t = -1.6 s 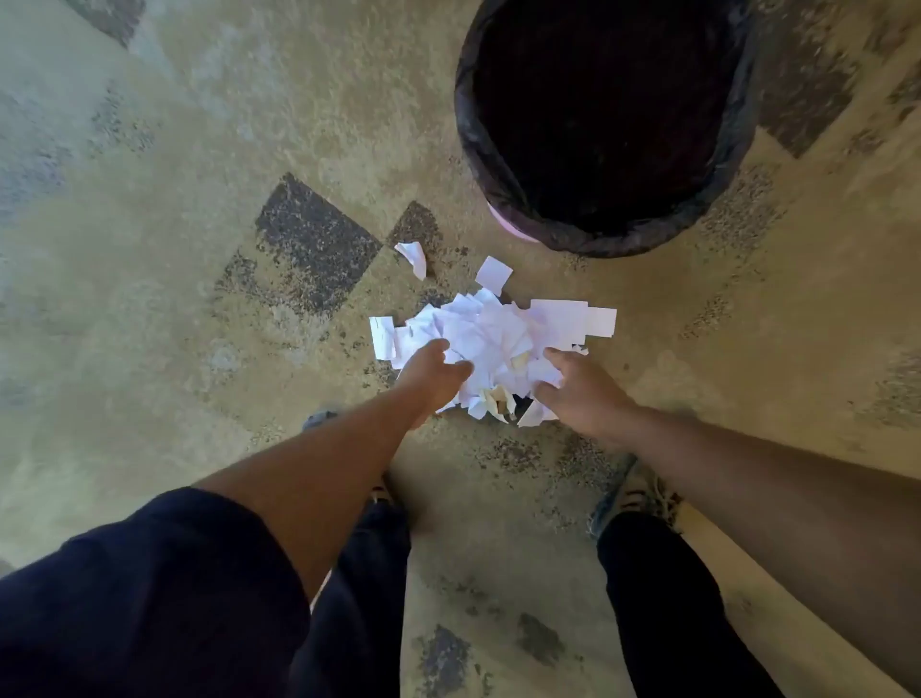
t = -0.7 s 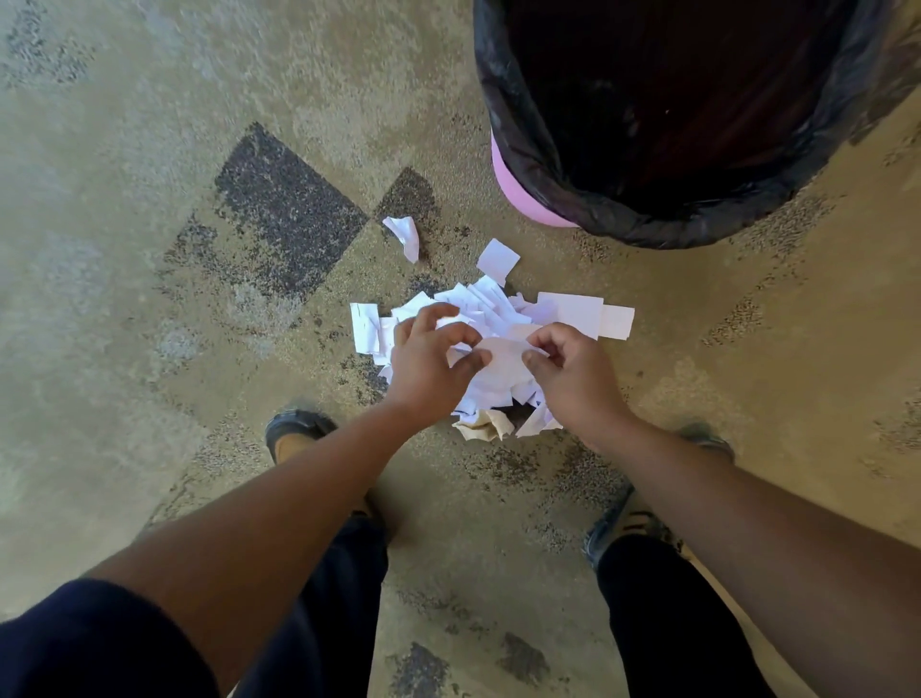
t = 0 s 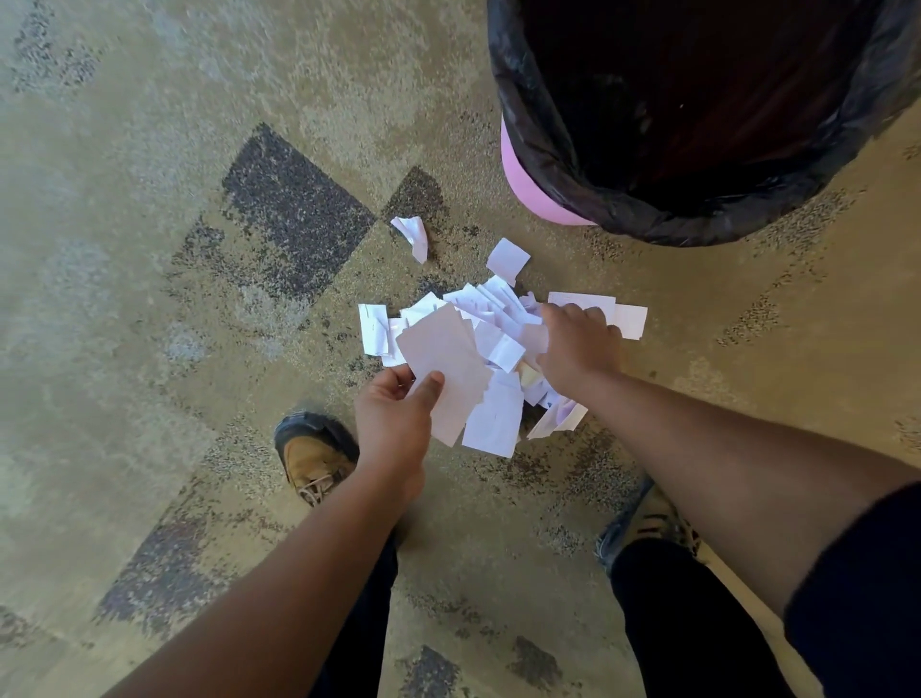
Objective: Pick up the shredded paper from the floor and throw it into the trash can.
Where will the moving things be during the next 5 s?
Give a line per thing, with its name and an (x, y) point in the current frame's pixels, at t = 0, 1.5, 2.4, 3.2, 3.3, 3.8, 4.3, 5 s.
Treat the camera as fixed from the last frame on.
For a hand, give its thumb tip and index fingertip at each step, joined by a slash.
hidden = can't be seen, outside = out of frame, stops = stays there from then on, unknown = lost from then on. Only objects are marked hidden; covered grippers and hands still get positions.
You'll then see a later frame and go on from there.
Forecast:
bunch of white paper scraps: (443, 368) (419, 390) (457, 336) (620, 165) (662, 118) (627, 115) (602, 128) (602, 128)
left hand: (437, 376)/(435, 372) (416, 398)/(413, 396) (450, 361)/(446, 348) (570, 218)/(588, 150) (599, 133)/(638, 77) (581, 55)/(637, 48) (463, 255)/(488, 248) (464, 333)/(470, 316)
right hand: (541, 349)/(546, 314) (508, 353)/(520, 329) (471, 366)/(462, 348) (649, 191)/(655, 148) (692, 133)/(717, 89) (674, 131)/(654, 87) (547, 310)/(533, 308) (543, 346)/(542, 315)

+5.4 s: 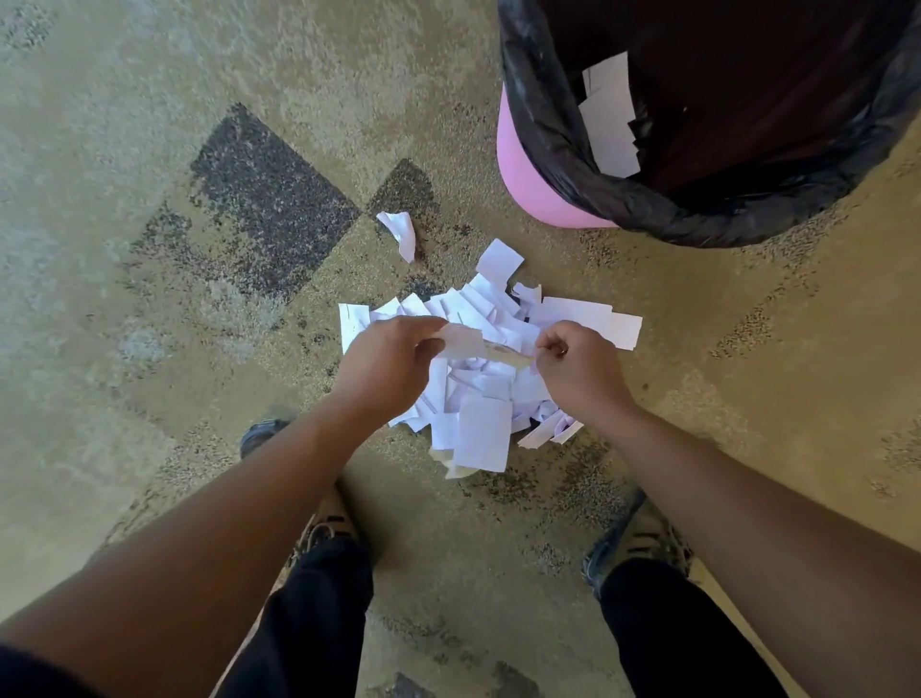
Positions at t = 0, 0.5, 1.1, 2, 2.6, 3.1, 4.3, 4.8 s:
bunch of white and yellowish paper scraps: (478, 345) (464, 356) (489, 386) (460, 356) (618, 236) (665, 95) hidden hidden
bunch of white paper scraps: hidden hidden hidden hidden hidden hidden (504, 416) (536, 415)
left hand: (433, 336)/(441, 323) (437, 363)/(441, 344) (474, 382)/(474, 385) (445, 355)/(461, 349) (573, 235)/(603, 196) (645, 81)/(673, 50) (465, 432)/(467, 402) (474, 424)/(473, 415)
right hand: (549, 350)/(536, 351) (495, 333)/(496, 332) (498, 367)/(481, 349) (489, 361)/(502, 329) (622, 246)/(639, 202) (748, 126)/(708, 56) (579, 433)/(567, 411) (570, 421)/(568, 416)

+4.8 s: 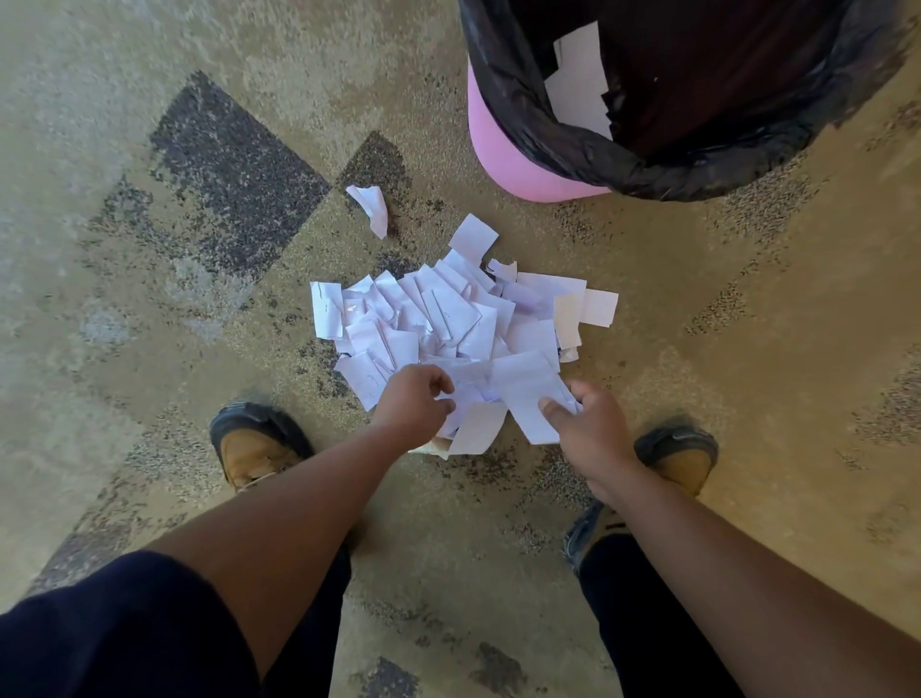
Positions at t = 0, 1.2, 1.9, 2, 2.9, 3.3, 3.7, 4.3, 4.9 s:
bunch of white paper scraps: (511, 391) (456, 382) (391, 399) (387, 398) (414, 356) (432, 309) (510, 143) (601, 57) (586, 37)
crumpled beige paper scrap: (433, 448) (433, 448) (438, 435) (428, 437) (422, 330) (448, 333) (577, 117) hidden hidden
left hand: (450, 403)/(449, 393) (455, 369)/(433, 340) (388, 386)/(379, 374) (383, 386)/(373, 372) (402, 325)/(416, 320) (429, 297)/(435, 268) (493, 106)/(523, 80) outside (403, 308)/(413, 288)
right hand: (544, 396)/(543, 391) (494, 363)/(470, 367) (422, 468)/(410, 447) (422, 458)/(407, 443) (433, 358)/(465, 384) (437, 355)/(500, 356) (542, 189)/(624, 103) (751, 8)/(735, 8) (492, 318)/(489, 301)

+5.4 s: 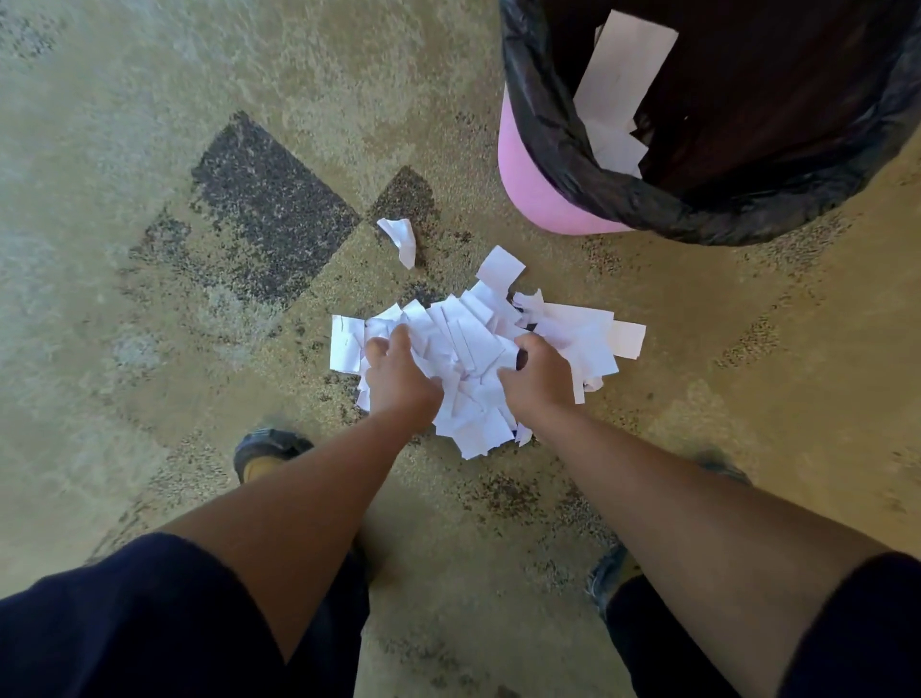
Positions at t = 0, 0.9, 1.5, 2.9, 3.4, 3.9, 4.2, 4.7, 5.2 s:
bunch of white paper scraps: (460, 360) (537, 354) (461, 357) (486, 368) (479, 359) (504, 356) (639, 208) (638, 110) (622, 140)
left hand: (434, 380)/(412, 335) (400, 357)/(386, 359) (430, 342)/(432, 330) (457, 357)/(462, 341) (459, 356)/(450, 322) (474, 337)/(484, 324) (594, 162)/(649, 128) (652, 53)/(697, 8) (455, 350)/(466, 318)
right hand: (505, 371)/(508, 355) (577, 353)/(570, 332) (534, 377)/(537, 331) (534, 375)/(526, 351) (527, 375)/(535, 335) (528, 372)/(545, 341) (728, 206)/(805, 168) (725, 142)/(752, 33) (530, 361)/(527, 334)

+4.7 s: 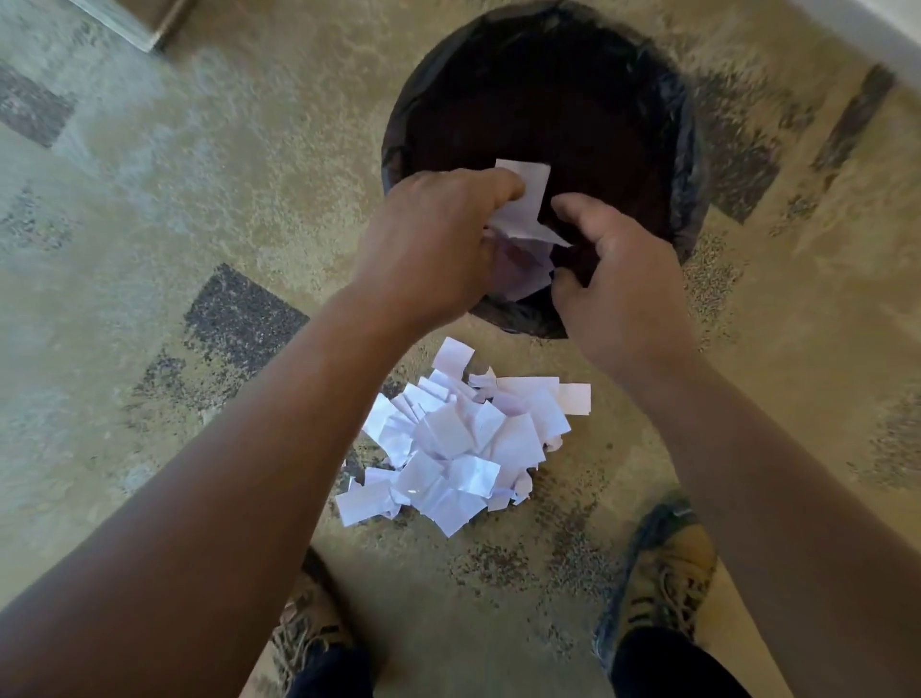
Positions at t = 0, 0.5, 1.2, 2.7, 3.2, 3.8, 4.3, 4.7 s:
bunch of white paper scraps: (524, 230) (520, 250) (520, 250) (520, 250) (520, 250) (520, 250) hidden hidden
bunch of white paper scraps: hidden (444, 437) (452, 455) (414, 434) (433, 430) (446, 383) (537, 231) (521, 243)
left hand: (490, 225)/(515, 192) (416, 436)/(423, 407) (405, 473)/(410, 459) (388, 436)/(381, 431) (421, 435)/(409, 413) (446, 406)/(431, 375) (534, 220)/(528, 212) (515, 259)/(521, 233)
right hand: (562, 268)/(559, 199) (479, 437)/(472, 414) (486, 454)/(484, 446) (487, 430)/(485, 409) (454, 448)/(445, 419) (476, 403)/(466, 367) (581, 246)/(565, 211) (564, 290)/(546, 248)

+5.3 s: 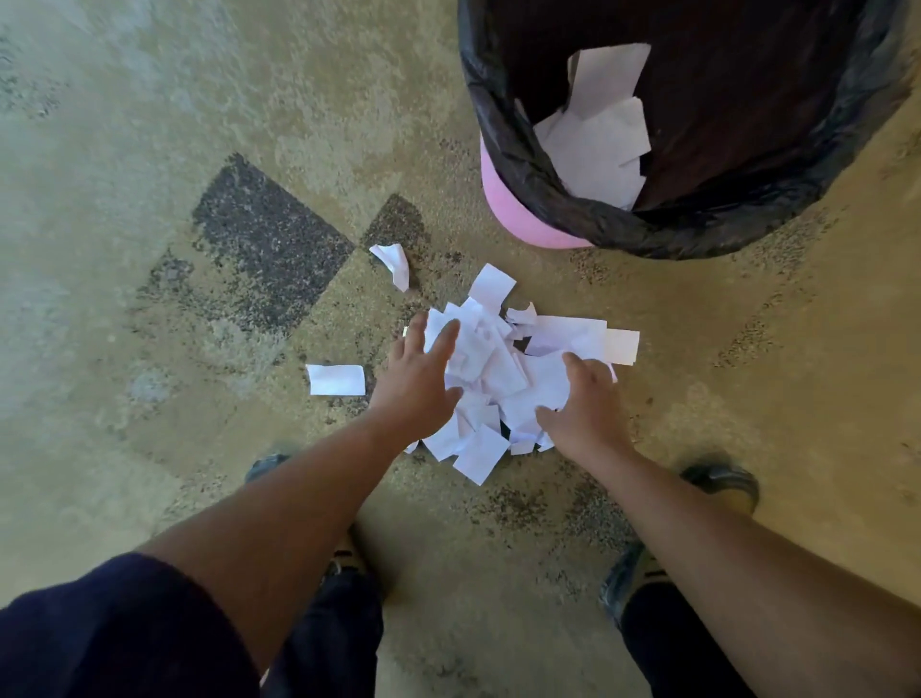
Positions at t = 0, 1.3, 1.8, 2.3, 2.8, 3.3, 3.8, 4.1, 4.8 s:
bunch of white paper scraps: (497, 371) (496, 371) (495, 356) (496, 353) (498, 343) (574, 301) (627, 130) (611, 155) (613, 151)
left hand: (454, 388)/(449, 322) (460, 370)/(456, 366) (450, 373)/(448, 371) (479, 370)/(468, 342) (482, 362)/(470, 324) (563, 264)/(585, 228) (627, 91)/(669, 15) (589, 139)/(590, 69) (404, 294)/(401, 248)
right hand: (543, 411)/(566, 360) (510, 378)/(507, 352) (528, 366)/(522, 345) (512, 375)/(512, 348) (529, 380)/(509, 351) (604, 294)/(641, 250) (706, 133)/(724, 27) (688, 192)/(722, 93) (484, 341)/(467, 305)

